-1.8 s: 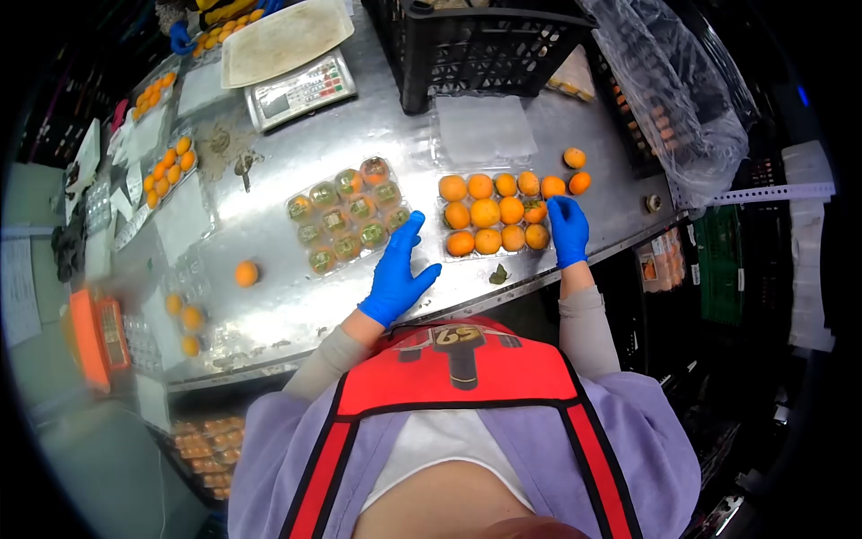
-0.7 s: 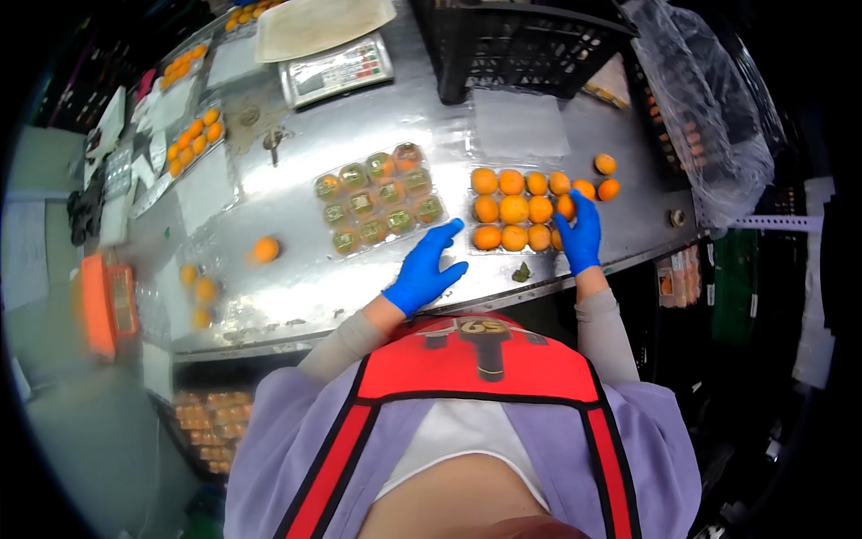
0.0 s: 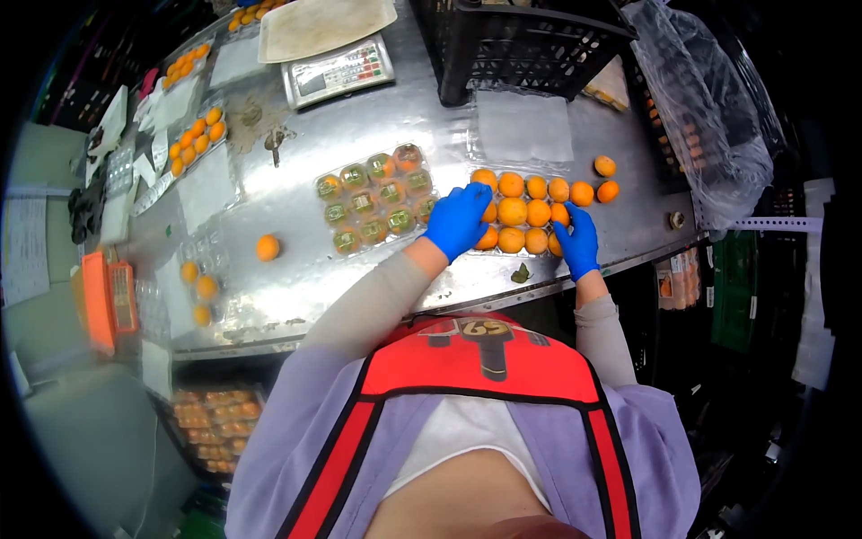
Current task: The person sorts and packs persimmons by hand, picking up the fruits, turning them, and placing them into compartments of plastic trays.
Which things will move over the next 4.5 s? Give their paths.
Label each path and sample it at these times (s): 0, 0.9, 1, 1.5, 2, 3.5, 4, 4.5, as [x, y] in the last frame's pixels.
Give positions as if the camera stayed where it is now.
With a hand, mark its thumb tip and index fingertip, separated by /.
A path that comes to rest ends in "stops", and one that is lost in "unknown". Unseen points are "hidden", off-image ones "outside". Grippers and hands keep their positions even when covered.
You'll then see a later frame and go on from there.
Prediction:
clear plastic tray of orange persimmons: [520, 212] [521, 211] [520, 210] [525, 224] [490, 242] [286, 32] stops
orange persimmon: [556, 243] [556, 243] [556, 243] [568, 247] [550, 254] [335, 29] stops
orange persimmon: [559, 214] [560, 212] [560, 212] [562, 219] [539, 220] hidden hidden hidden
left hand: [486, 221]/[493, 192] [477, 219]/[479, 197] [476, 219]/[478, 193] [485, 203]/[479, 206] [434, 243]/[424, 226] [284, 110]/[287, 105] [349, 263]/[339, 250] [335, 248]/[338, 245]
right hand: [555, 225]/[567, 205] [561, 222]/[570, 211] [572, 220]/[579, 216] [582, 235]/[575, 234] [566, 238]/[557, 232] [399, 94]/[398, 83] [441, 198]/[439, 182] [434, 186]/[432, 183]

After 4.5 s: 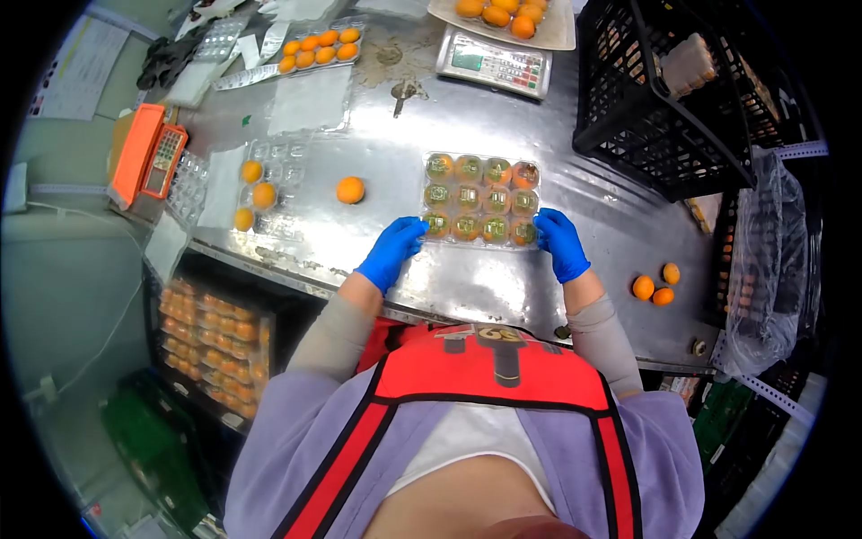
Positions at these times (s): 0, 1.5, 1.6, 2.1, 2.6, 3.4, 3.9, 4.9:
clear plastic tray of yellow-orange persimmons: [481, 201] [468, 189] [467, 188] [472, 185] [471, 169] [478, 172] [449, 131] [518, 196]
yellow-orange persimmon: [436, 225] [436, 225] [469, 293] [479, 279] [524, 162] [522, 170] [547, 177] [600, 210]
left hand: [422, 226]/[422, 223] [406, 200]/[393, 187] [404, 196]/[395, 187] [408, 172]/[415, 181] [418, 147]/[422, 150] [473, 191]/[474, 194] [435, 127]/[423, 123] [479, 172]/[463, 123]
right hand: [537, 218]/[535, 213] [506, 271]/[500, 249] [489, 294]/[476, 276] [483, 298]/[477, 265] [515, 178]/[540, 147] [520, 182]/[528, 152] [553, 181]/[548, 164] [592, 219]/[613, 195]

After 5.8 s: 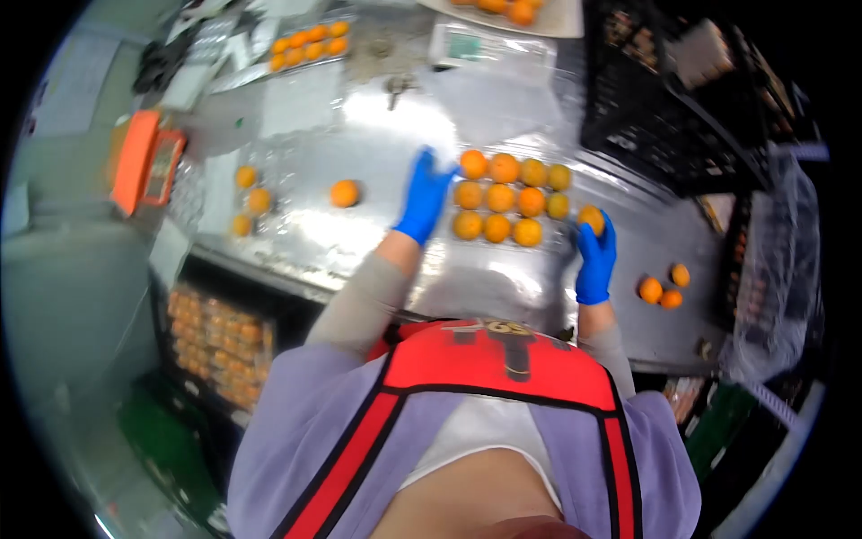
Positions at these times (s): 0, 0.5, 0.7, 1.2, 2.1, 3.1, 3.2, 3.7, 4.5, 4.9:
clear plastic tray of yellow-orange persimmons: [513, 198] [460, 208] stops
yellow-orange persimmon: [590, 221] [522, 215] [476, 228] [359, 196] [281, 176] stops
greenish-yellow persimmon: [558, 177] [558, 177] [558, 177] [558, 177] [505, 171] [273, 139] [273, 143] [283, 151] stops
greenish-yellow persimmon: [558, 205] [558, 205] [558, 205] [558, 205] [558, 205] [505, 204] [505, 206] [516, 199] [281, 132] [263, 152]
left hand: [456, 169]/[426, 149] [436, 236]/[396, 199] [465, 257]/[441, 206] [374, 204]/[345, 182] [285, 181]/[265, 172] [282, 133]/[261, 134] [283, 140]/[260, 142] [287, 148]/[269, 147] [288, 136]/[275, 127] [265, 147]/[256, 142]
right hand: [586, 228]/[598, 212] [520, 225]/[535, 197] [482, 238]/[498, 197] [495, 209]/[507, 176] [502, 184]/[507, 154] [511, 222]/[514, 190] [507, 222]/[511, 190] [516, 216]/[526, 184] [490, 205]/[501, 165] [509, 214]/[520, 178]

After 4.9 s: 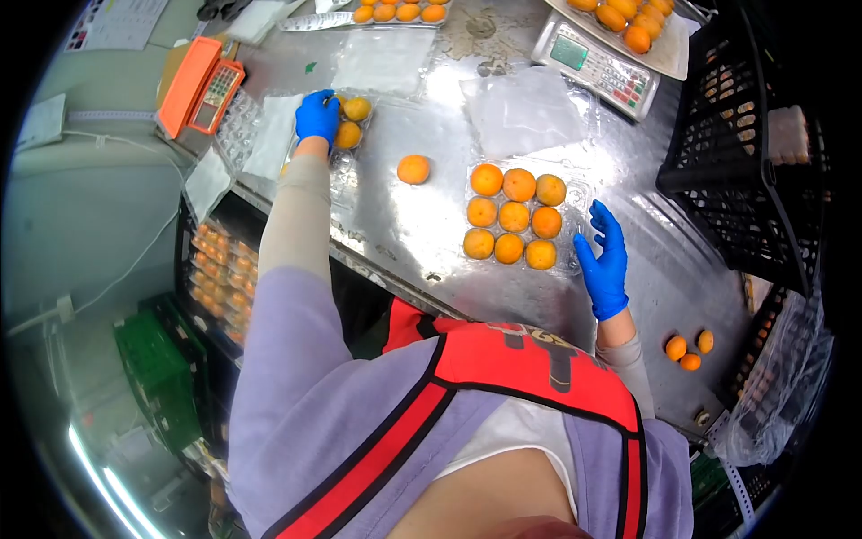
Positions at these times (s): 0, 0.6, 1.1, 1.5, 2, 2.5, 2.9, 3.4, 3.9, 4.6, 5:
greenish-yellow persimmon: [334, 104] [335, 104] [307, 96] [315, 103] stops
yellowish persimmon: [550, 190] [550, 190] [550, 190] [550, 190] [550, 190] [553, 198] [554, 195] [317, 134] [326, 126] stops
yellow-orange persimmon with green calyx: [540, 253] [540, 253] [540, 253] [540, 253] [540, 253] [540, 253] [540, 253] [540, 253] [540, 253] [540, 253] [535, 271]
left hand: [335, 99]/[327, 91] [331, 110]/[320, 90] [315, 98]/[304, 91] [316, 125]/[304, 112] [408, 141]/[399, 114] [548, 209]/[554, 177] [547, 218]/[550, 187] [329, 141]/[302, 137] [351, 136]/[323, 122] [498, 272]/[501, 242] [526, 283]/[535, 249]
right hand: [578, 239]/[597, 206] [578, 241]/[595, 209] [584, 247]/[601, 218] [594, 240]/[612, 211] [582, 244]/[593, 218] [580, 236]/[596, 209] [578, 254]/[596, 224] stops

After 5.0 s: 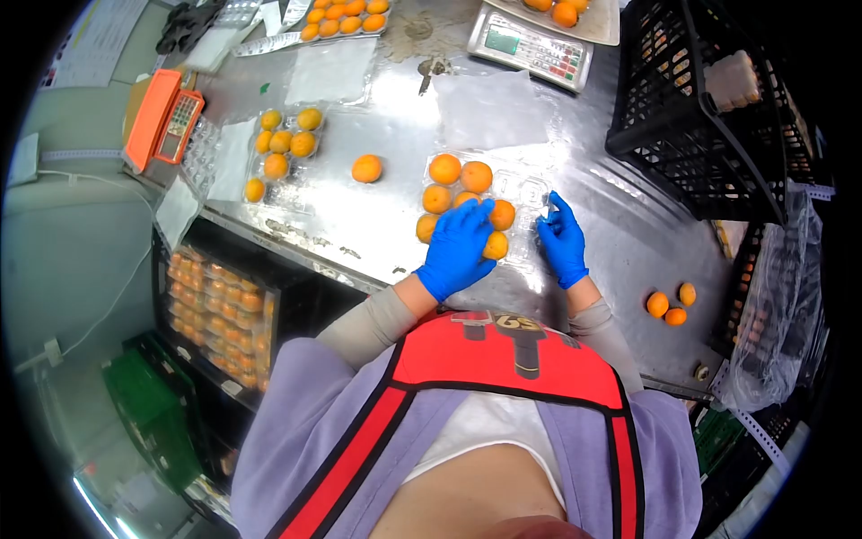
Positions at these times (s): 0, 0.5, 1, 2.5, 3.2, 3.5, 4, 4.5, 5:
yellow-orange persimmon with green calyx: [494, 245] [507, 221] [510, 222] [486, 242] stops
deep orange persimmon: [444, 168] [444, 168] [444, 168] [448, 166] [421, 219] [411, 228] [391, 263] [371, 269] [394, 267]
left hand: [490, 261]/[492, 226] [502, 253]/[498, 199] [505, 258]/[501, 192] [450, 171]/[442, 159] [405, 249]/[419, 168] [380, 279]/[396, 149] [355, 277]/[427, 175] [353, 308]/[401, 166] [365, 304]/[429, 175]
right hand: [540, 224]/[550, 197] [546, 215]/[551, 176] [519, 245]/[529, 178] [489, 261]/[494, 221] [440, 243]/[461, 173] [397, 264]/[471, 169] [395, 280]/[411, 260] [374, 311]/[469, 238] [418, 305]/[498, 229]

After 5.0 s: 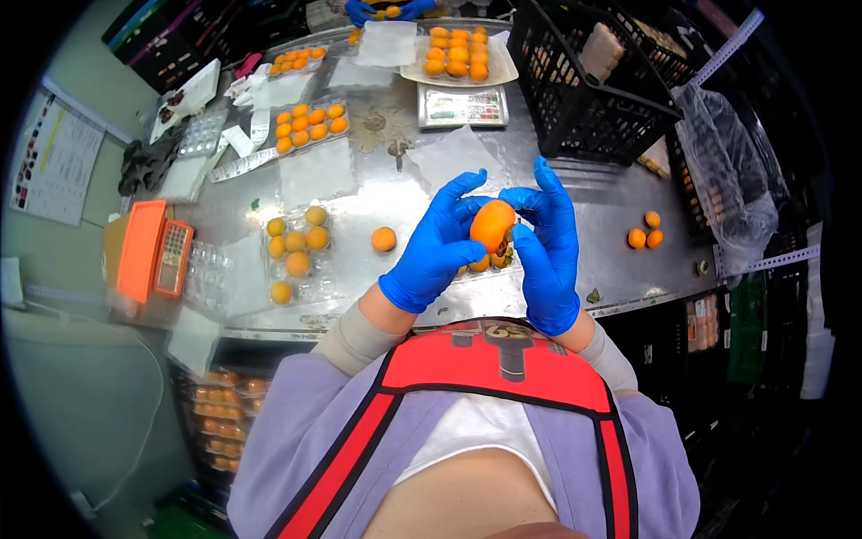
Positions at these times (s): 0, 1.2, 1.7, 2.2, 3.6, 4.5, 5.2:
deep orange persimmon: [492, 225] [489, 224] [475, 218] [450, 209] [422, 74] hidden hidden
orange persimmon: [478, 71] [478, 71] [478, 71] [478, 71] [475, 82] [491, 129] [489, 126]
left hand: [488, 251]/[479, 176] [489, 248]/[487, 190] [481, 236]/[465, 183] [458, 220]/[437, 175] [431, 75]/[406, 52] [409, 84]/[393, 66] [434, 78]/[422, 53]
right hand: [519, 233]/[538, 170] [487, 246]/[498, 191] [478, 227]/[484, 187] [454, 213]/[449, 183] [471, 92]/[484, 63] [486, 134]/[506, 106] [484, 132]/[501, 105]

